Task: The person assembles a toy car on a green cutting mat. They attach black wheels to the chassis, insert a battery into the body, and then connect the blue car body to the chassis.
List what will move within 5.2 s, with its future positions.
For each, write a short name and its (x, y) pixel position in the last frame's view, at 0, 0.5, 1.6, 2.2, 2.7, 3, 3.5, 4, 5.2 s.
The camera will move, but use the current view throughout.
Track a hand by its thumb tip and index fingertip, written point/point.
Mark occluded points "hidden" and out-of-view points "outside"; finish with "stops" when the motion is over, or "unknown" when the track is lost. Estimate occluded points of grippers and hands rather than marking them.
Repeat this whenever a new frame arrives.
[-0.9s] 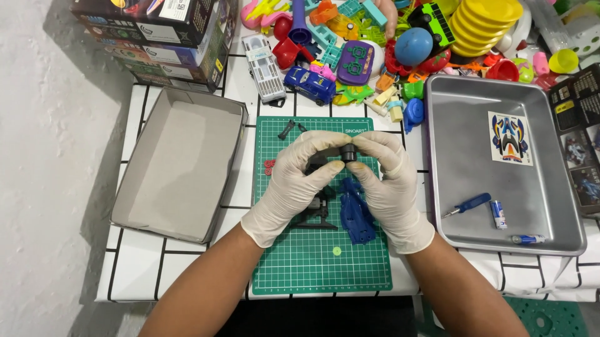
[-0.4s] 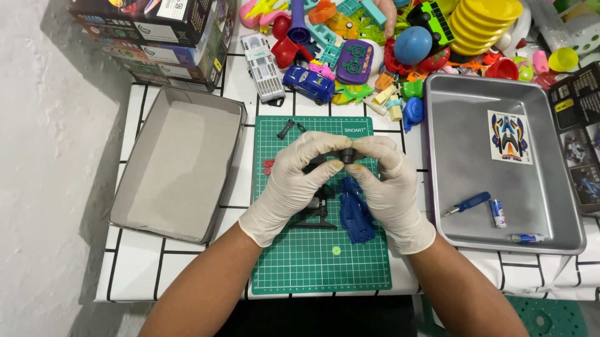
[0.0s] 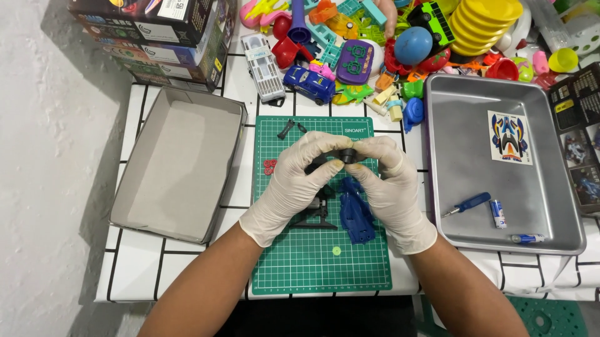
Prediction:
black toy car wheel: (348, 155) (346, 158) (348, 157) (340, 153) (357, 152) (356, 158) (352, 159) (353, 158) (351, 169)
left hand: (342, 159)/(347, 140) (344, 162)/(350, 145) (346, 158)/(352, 144) (339, 151)/(339, 138) (316, 141)/(320, 127) (307, 136)/(313, 124) (302, 133)/(309, 123) (299, 131)/(306, 122) (291, 255)/(260, 211)
right hand: (347, 165)/(357, 146) (344, 167)/(354, 151) (350, 163)/(359, 152) (339, 164)/(351, 136) (359, 158)/(358, 138) (356, 163)/(351, 144) (351, 167)/(348, 145) (350, 169)/(350, 143) (372, 155)/(393, 118)

